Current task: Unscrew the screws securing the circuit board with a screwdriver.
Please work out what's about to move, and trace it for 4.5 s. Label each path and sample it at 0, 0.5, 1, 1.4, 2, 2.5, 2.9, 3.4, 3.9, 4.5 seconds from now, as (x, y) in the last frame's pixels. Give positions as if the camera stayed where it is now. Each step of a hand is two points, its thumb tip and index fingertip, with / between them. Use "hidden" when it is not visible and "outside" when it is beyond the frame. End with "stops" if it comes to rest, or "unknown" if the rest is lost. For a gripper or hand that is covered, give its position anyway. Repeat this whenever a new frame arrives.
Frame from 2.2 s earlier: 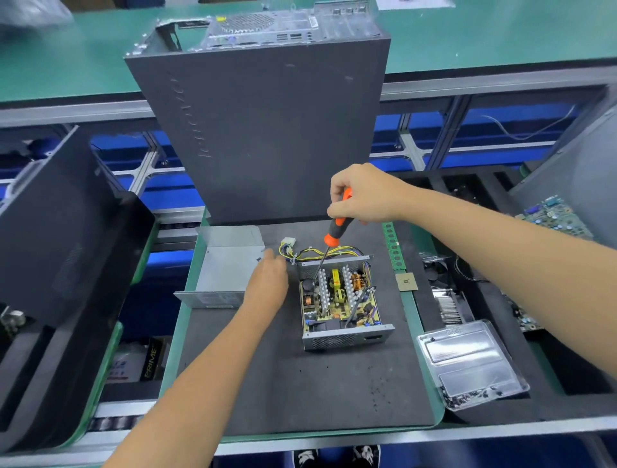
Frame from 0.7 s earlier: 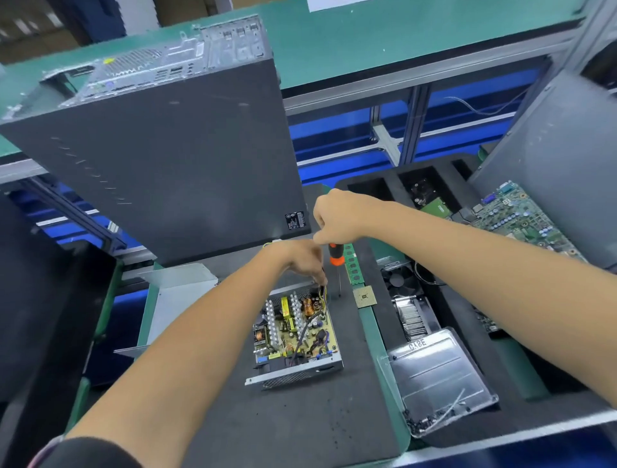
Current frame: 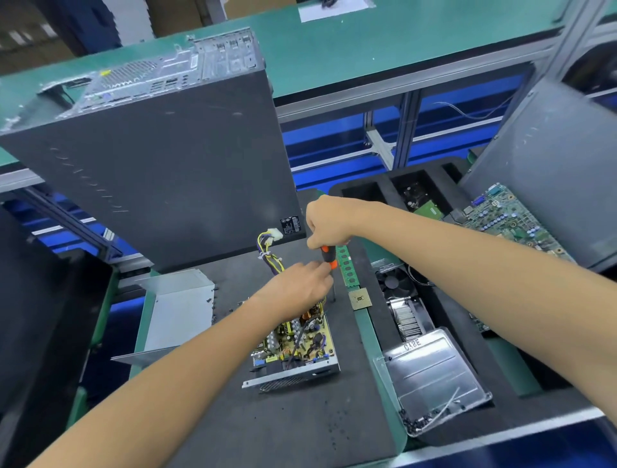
orange and black screwdriver: (331, 261) (324, 271) (328, 278) (325, 279) (319, 281) (317, 282) (317, 282) (318, 285) (316, 288) (319, 292)
left hand: (310, 282)/(319, 283) (296, 312)/(290, 310) (298, 311)/(315, 309) (306, 313)/(301, 312) stops
right hand: (316, 239)/(328, 240) (309, 257)/(325, 246) (323, 259)/(335, 251) (323, 263)/(333, 259) (316, 264)/(325, 259) (316, 265)/(325, 260) (315, 265)/(322, 261) (316, 269)/(323, 264) (309, 280)/(318, 271) (307, 268)/(321, 265)

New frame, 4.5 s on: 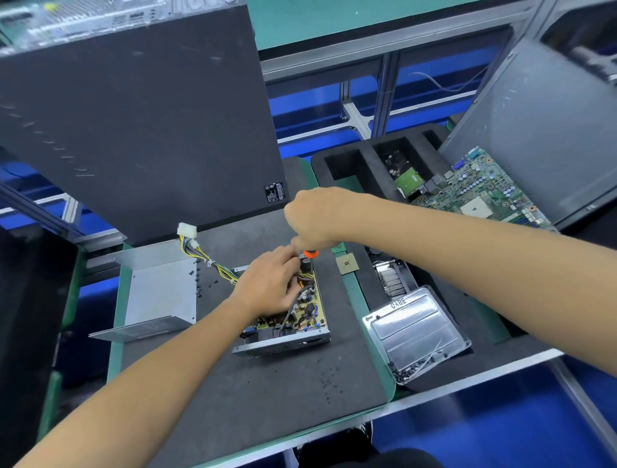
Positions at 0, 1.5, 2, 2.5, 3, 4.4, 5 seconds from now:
left hand: (294, 275)/(289, 276) (294, 276)/(288, 276) (294, 276)/(288, 275) (294, 276)/(290, 275) (294, 276)/(290, 275) (303, 263)/(287, 270) (314, 260)/(316, 258)
right hand: (297, 229)/(312, 224) (315, 233)/(328, 212) (315, 235)/(325, 215) (315, 235)/(326, 215) (317, 233)/(327, 213) (314, 245)/(324, 228) (317, 240)/(322, 228)

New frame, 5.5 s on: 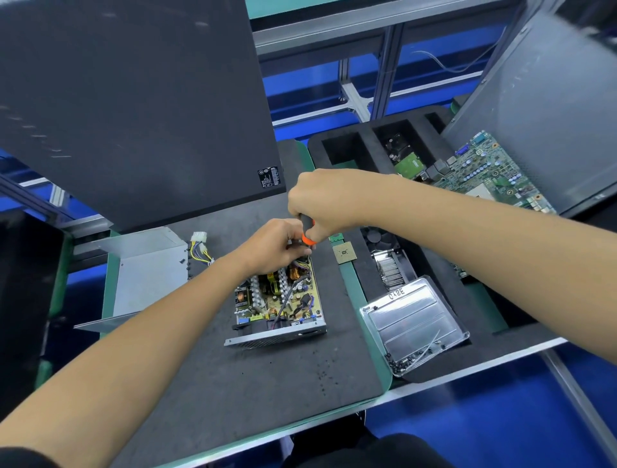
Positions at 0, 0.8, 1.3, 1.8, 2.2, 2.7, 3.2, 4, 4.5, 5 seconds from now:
orange and black screwdriver: (308, 235) (304, 230) (301, 228) (299, 226) (295, 232) (299, 239) (292, 228) (288, 234) (294, 229) (292, 228)
left hand: (308, 248)/(311, 247) (310, 245)/(310, 242) (322, 250)/(316, 247) (307, 245)/(315, 235) (308, 247)/(313, 235) (299, 250)/(307, 239) (312, 250)/(305, 236) (306, 248)/(305, 223) (302, 240)/(302, 229) (309, 243)/(306, 233)
right hand: (311, 229)/(322, 218) (272, 203)/(311, 206) unknown

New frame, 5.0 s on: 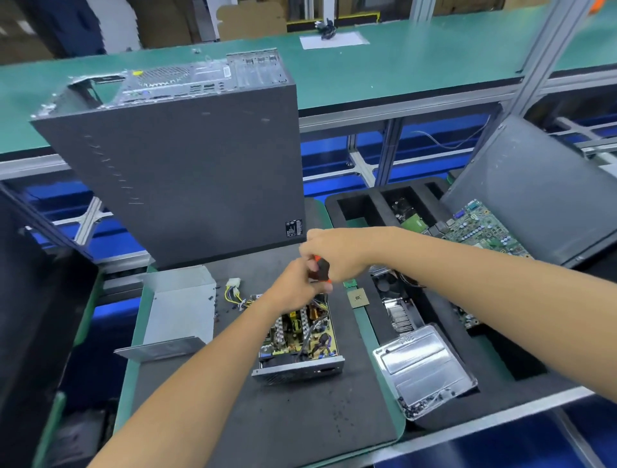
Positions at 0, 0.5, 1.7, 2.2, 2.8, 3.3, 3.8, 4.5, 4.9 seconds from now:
orange and black screwdriver: (320, 270) (322, 270) (325, 280) (332, 279) (339, 277) (343, 273) (364, 266) (356, 270) (345, 267)
left hand: (330, 286)/(327, 277) (325, 284)/(329, 280) (335, 298)/(333, 284) (322, 303)/(330, 306) (325, 301)/(322, 301) (334, 311)/(329, 304) (340, 292)/(343, 290) (338, 311)/(335, 298) (321, 289)/(329, 285)
right hand: (328, 275)/(316, 265) (324, 280)/(319, 257) (321, 264)/(316, 259) (334, 270)/(327, 260) (340, 268)/(338, 258) (345, 273)/(345, 257) (359, 259)/(363, 247) (353, 262)/(358, 252) (338, 256)/(349, 249)

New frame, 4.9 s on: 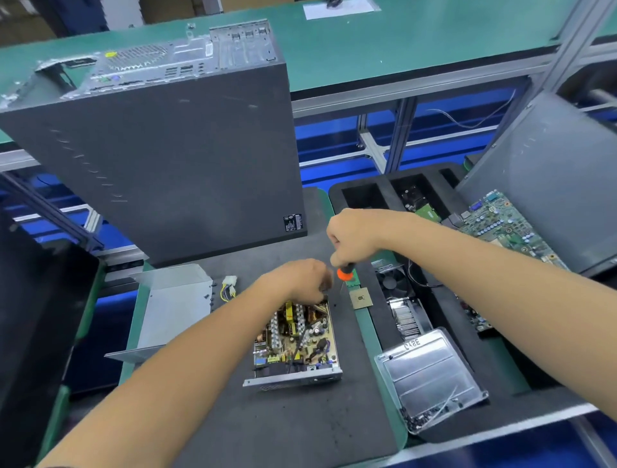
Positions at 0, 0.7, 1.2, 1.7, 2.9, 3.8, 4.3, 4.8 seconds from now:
orange and black screwdriver: (345, 272) (339, 273) (335, 277) (338, 275) (315, 213) (287, 237) (327, 266) (324, 288)
open power supply unit with circuit board and wires: (292, 341) (292, 341) (292, 341) (292, 341) (292, 341) (292, 341) (291, 341) (291, 325)
left hand: (320, 292)/(329, 287) (312, 273)/(320, 279) (318, 278)/(321, 286) (323, 284)/(325, 279) (304, 256)/(307, 263) (248, 280)/(245, 280) (310, 291)/(303, 293) (306, 274)/(315, 273)
right hand: (337, 261)/(350, 253) (330, 258)/(345, 253) (328, 267)/(343, 263) (329, 263)/(343, 259) (312, 190)/(327, 191) (286, 230)/(295, 226) (311, 247)/(325, 234) (309, 272)/(324, 259)

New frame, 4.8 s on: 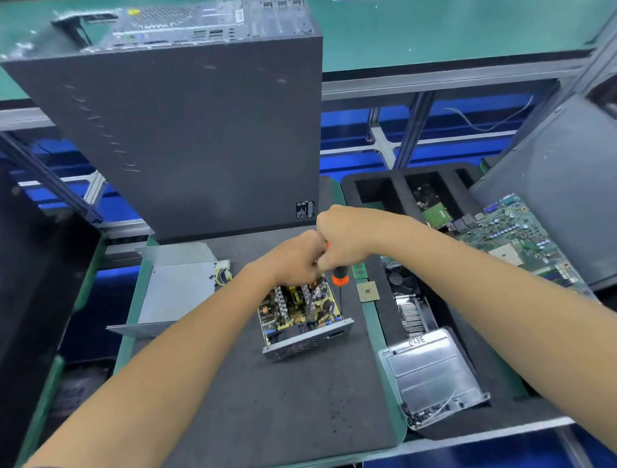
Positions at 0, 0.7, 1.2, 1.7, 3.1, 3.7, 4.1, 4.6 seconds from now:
orange and black screwdriver: (340, 277) (343, 277) (349, 280) (351, 281) (352, 282) (353, 281) (347, 287) (332, 295)
left hand: (318, 262)/(328, 261) (326, 278)/(334, 285) (333, 286)/(334, 299) (315, 281)/(329, 305) (311, 287)/(329, 308) (310, 287)/(332, 308) (312, 288)/(331, 311) (316, 287)/(319, 298)
right hand: (325, 259)/(343, 247) (332, 261)/(350, 249) (337, 264)/(358, 252) (339, 264)/(361, 255) (341, 267)/(363, 256) (342, 266)/(364, 255) (348, 285)/(349, 273) (342, 278)/(331, 278)

